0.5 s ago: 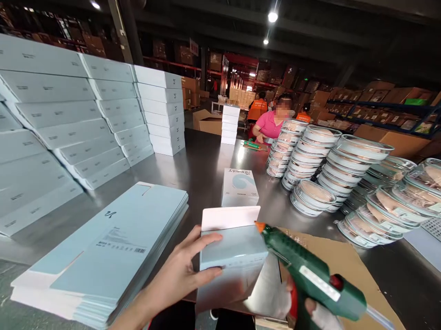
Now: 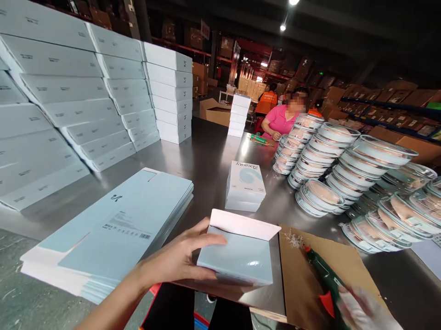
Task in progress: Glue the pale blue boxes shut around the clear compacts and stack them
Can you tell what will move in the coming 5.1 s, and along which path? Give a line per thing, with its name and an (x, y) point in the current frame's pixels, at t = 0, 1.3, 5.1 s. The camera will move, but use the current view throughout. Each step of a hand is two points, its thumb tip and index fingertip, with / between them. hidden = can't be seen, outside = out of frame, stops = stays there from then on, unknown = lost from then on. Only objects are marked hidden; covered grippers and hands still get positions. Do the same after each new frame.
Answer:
green hot glue gun: (327, 280) (348, 301) hidden
pale blue box: (238, 255) hidden (252, 174)
pale blue box: (117, 220) (117, 220) (238, 287)
left hand: (214, 275)/(227, 245) (195, 235)/(196, 216) (213, 323)/(231, 282)

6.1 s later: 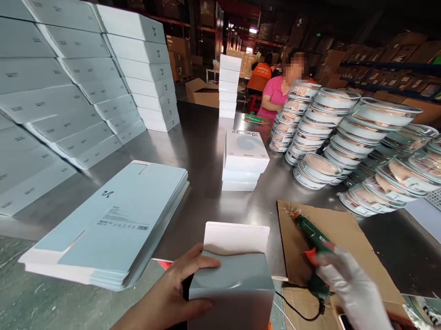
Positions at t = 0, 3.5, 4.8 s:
green hot glue gun: hidden (323, 246) (256, 242)
pale blue box: (233, 280) (222, 239) (236, 224)
left hand: (199, 301)/(216, 266) (183, 241)/(190, 232) (230, 238)/(233, 218)

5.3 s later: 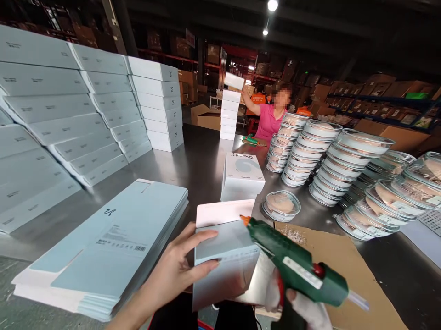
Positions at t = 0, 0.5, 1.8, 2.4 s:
green hot glue gun: (295, 263) (323, 273) (338, 286) (338, 286)
pale blue box: (224, 252) (225, 252) (252, 249) (244, 158)
left hand: (212, 257)/(218, 236) (206, 277)/(218, 246) (194, 251)/(191, 218) (134, 225)/(136, 217)
right hand: (296, 280)/(284, 274) (316, 273)/(318, 250) unknown

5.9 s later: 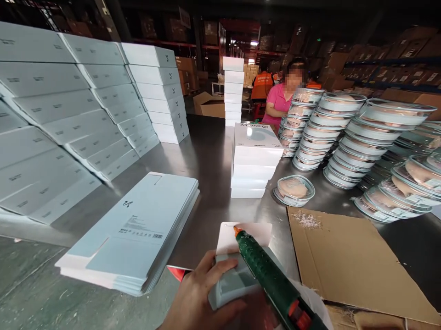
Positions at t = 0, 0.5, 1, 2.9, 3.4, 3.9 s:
green hot glue gun: hidden (347, 281) (347, 255) stops
pale blue box: (238, 270) (238, 287) (244, 293) hidden (226, 249) (233, 247)
clear round compact: (294, 190) (294, 190) (294, 190) (302, 183) (271, 244) (233, 239)
left hand: (232, 298)/(238, 262) (216, 297)/(223, 264) (219, 306)/(227, 273) unknown

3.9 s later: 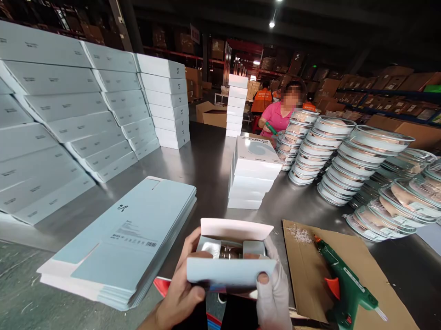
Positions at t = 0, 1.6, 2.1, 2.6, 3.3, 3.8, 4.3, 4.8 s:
green hot glue gun: (345, 278) (263, 267) (312, 270) (345, 285) (357, 301) stops
pale blue box: (231, 259) (239, 245) (234, 248) (234, 254) (228, 259) (273, 242) (259, 141) (264, 143)
pale blue box: (127, 229) (127, 229) (127, 229) (127, 229) (127, 229) (127, 229) (127, 229) (147, 219)
left hand: (201, 280)/(211, 255) (231, 261)/(236, 237) (222, 258)/(225, 234) (213, 276)/(226, 245) (214, 270)/(224, 267) (203, 251)/(197, 217) (140, 212)/(138, 205) (114, 210)/(89, 214)
right hand: (258, 274)/(249, 243) (255, 278)/(256, 277) (296, 279)/(282, 282) (343, 280)/(348, 286) (250, 277)/(238, 271) (286, 267)/(297, 229) (260, 158)/(265, 137) (267, 253)/(269, 244)

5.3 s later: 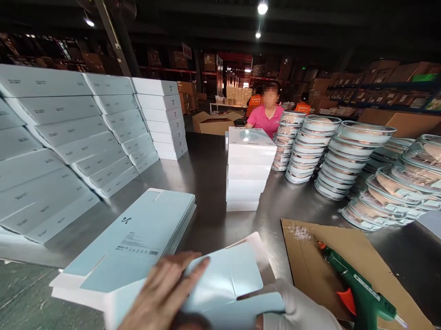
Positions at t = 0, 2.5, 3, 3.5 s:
green hot glue gun: (355, 286) (278, 291) (343, 267) (338, 276)
pale blue box: (210, 286) (231, 289) (227, 305) (231, 307)
left hand: (193, 315)/(201, 267) (219, 308)/(222, 274) (205, 317)/(210, 280) (213, 312)/(214, 286)
right hand: outside/(237, 319) (270, 307)/(273, 312) (336, 274)/(327, 277) (258, 312)/(273, 247)

